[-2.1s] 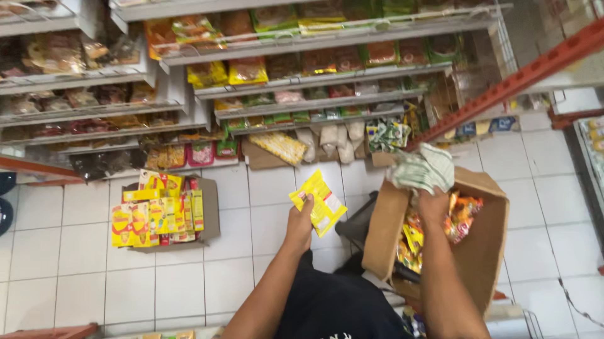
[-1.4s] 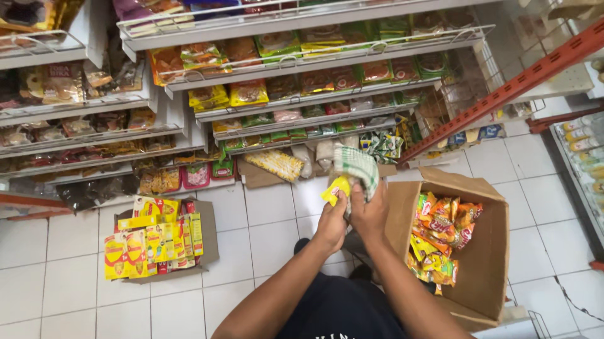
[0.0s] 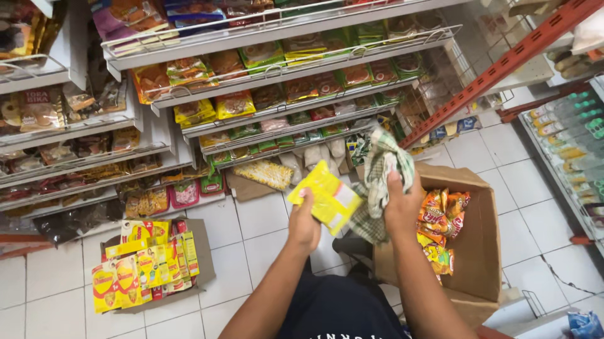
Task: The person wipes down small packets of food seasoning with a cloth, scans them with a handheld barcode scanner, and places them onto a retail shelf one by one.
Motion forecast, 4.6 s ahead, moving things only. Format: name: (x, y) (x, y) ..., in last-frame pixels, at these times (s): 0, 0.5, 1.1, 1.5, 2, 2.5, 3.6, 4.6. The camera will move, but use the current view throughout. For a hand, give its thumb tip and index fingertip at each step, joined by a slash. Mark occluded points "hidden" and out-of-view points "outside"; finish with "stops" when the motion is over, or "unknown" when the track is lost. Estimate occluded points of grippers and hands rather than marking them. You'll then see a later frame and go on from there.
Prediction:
yellow Sasa seasoning packet with green label: (326, 197) (332, 195) (329, 187) (323, 199) (321, 199) (311, 184) (299, 199) (310, 174)
green and white checked cloth: (382, 179) (359, 182) (354, 177) (357, 196) (347, 190) (339, 204) (324, 210) (327, 205)
left hand: (308, 188)/(319, 178) (330, 187)/(343, 176) (325, 187)/(338, 175) (304, 191)/(320, 178) (310, 193)/(326, 180) (303, 186)/(311, 185) (295, 191)/(316, 184) (300, 179)/(318, 167)
right hand: (390, 174)/(392, 163) (356, 179)/(365, 169) (350, 192)/(360, 175) (378, 169)/(365, 175) (348, 180)/(348, 179) (334, 220)/(341, 205) (330, 223)/(335, 196) (303, 228)/(307, 196)

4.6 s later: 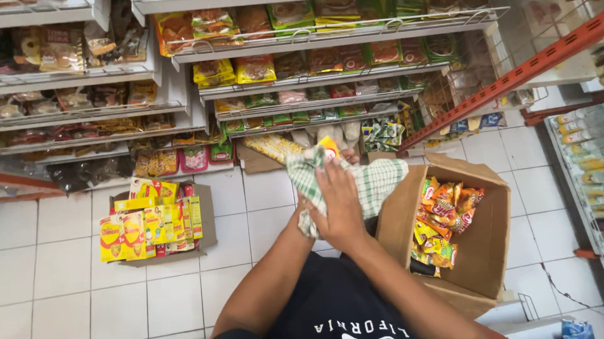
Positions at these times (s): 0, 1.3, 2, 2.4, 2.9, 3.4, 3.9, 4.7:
yellow Sasa seasoning packet with green label: (327, 153) (326, 169) (361, 188) (370, 194) (429, 170) (388, 131) (359, 68) outside
green and white checked cloth: (344, 184) (364, 181) (441, 145) (433, 180) (440, 180) stops
left hand: (317, 156)/(337, 146) (327, 176)/(331, 166) (347, 179)/(356, 173) (359, 185)/(365, 180) (396, 171)/(388, 162) (382, 119)/(388, 114) (348, 100)/(343, 46) (318, 22)/outside
right hand: (316, 205)/(323, 173) (354, 190)/(362, 172) (470, 139)/(452, 135) (457, 195)/(465, 195) (428, 193)/(431, 182) (409, 160)/(411, 133) (374, 99)/(384, 62) outside

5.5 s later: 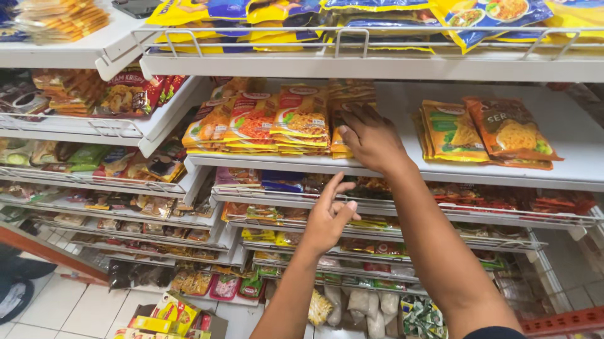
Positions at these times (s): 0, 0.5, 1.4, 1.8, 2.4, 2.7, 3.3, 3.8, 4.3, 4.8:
left hand: (353, 205)/(342, 175) (352, 211)/(347, 186) outside outside outside outside outside outside outside outside
right hand: (344, 131)/(344, 113) (354, 133)/(359, 111) outside outside outside outside outside outside outside outside

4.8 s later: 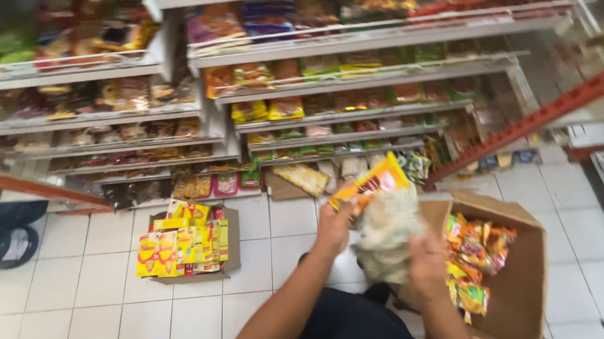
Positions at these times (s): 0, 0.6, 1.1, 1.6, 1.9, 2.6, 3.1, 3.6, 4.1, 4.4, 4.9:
green and white checked cloth: (387, 234) (267, 248) (309, 244) (256, 231) (278, 248) (337, 251) (445, 265) (469, 280) (500, 265) (493, 297) (492, 295)
yellow Sasa seasoning packet with dark red label: (370, 186) (272, 176) (258, 184) (273, 168) (275, 186) (331, 196) (410, 228) (451, 257) (460, 247) (440, 240) (407, 241)
left hand: (355, 200)/(356, 184) (258, 207)/(279, 188) (221, 190)/(255, 169) (235, 194)/(274, 171) (242, 190)/(283, 179) (313, 201)/(336, 183) (411, 217)/(417, 216) (456, 249)/(462, 241) (447, 233)/(469, 230) (429, 222)/(440, 221) (407, 215)/(423, 218)
right hand: (410, 232)/(412, 212) (279, 217)/(284, 192) (355, 198)/(344, 188) (260, 243)/(261, 212) (305, 206)/(309, 184) (361, 225)/(368, 200) (451, 234)/(451, 216) (476, 232)/(467, 225) (496, 239)/(482, 229) (477, 258)/(468, 240) (463, 272)/(460, 244)

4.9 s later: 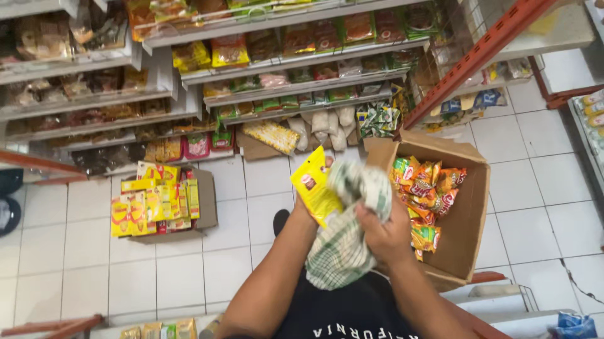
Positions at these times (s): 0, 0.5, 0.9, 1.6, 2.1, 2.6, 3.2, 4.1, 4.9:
green and white checked cloth: (347, 224) (344, 191) (354, 181) (372, 183) (376, 195) (410, 192) (371, 178) (395, 132) (402, 141)
yellow Sasa seasoning packet with dark red label: (316, 186) (320, 173) (334, 165) (351, 156) (364, 158) (351, 154) (354, 169) (310, 187) (382, 207)
left hand: (318, 160)/(332, 162) (319, 150)/(334, 150) (346, 149)/(364, 149) (345, 132)/(371, 133) (342, 132)/(348, 138) (346, 148)/(360, 140) (341, 164)/(360, 157) (290, 172)/(307, 166) (360, 192)/(363, 183)
right hand: (348, 209)/(350, 183) (343, 217)/(343, 199) (328, 223)/(333, 199) (350, 218)/(376, 185) (371, 196)/(385, 177) (420, 191)/(412, 176) (387, 154)/(376, 150) (410, 169)/(411, 167) (384, 201)/(378, 193)

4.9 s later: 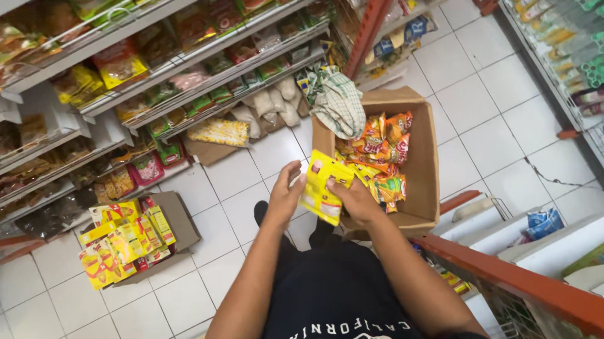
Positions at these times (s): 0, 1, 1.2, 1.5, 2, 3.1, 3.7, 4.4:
yellow Sasa seasoning packet with dark red label: (327, 186) (274, 169) (271, 164) (275, 146) (282, 142) (244, 202) (244, 197) (39, 289)
black handheld barcode scanner: hidden (344, 194) (345, 181) (359, 175) (324, 211) (347, 214) hidden hidden
left hand: (301, 178)/(305, 166) (269, 173)/(274, 167) (263, 168)/(270, 161) (278, 155)/(278, 147) (287, 149)/(285, 140) (240, 201)/(244, 195) (229, 193)/(237, 184) (44, 290)/(54, 268)
right hand: (326, 181)/(320, 173) (348, 210)/(352, 204) (346, 199)/(354, 196) (363, 201)/(366, 185) (333, 223)/(341, 204) (349, 218)/(349, 209) (279, 211)/(279, 194) (62, 288)/(57, 263)

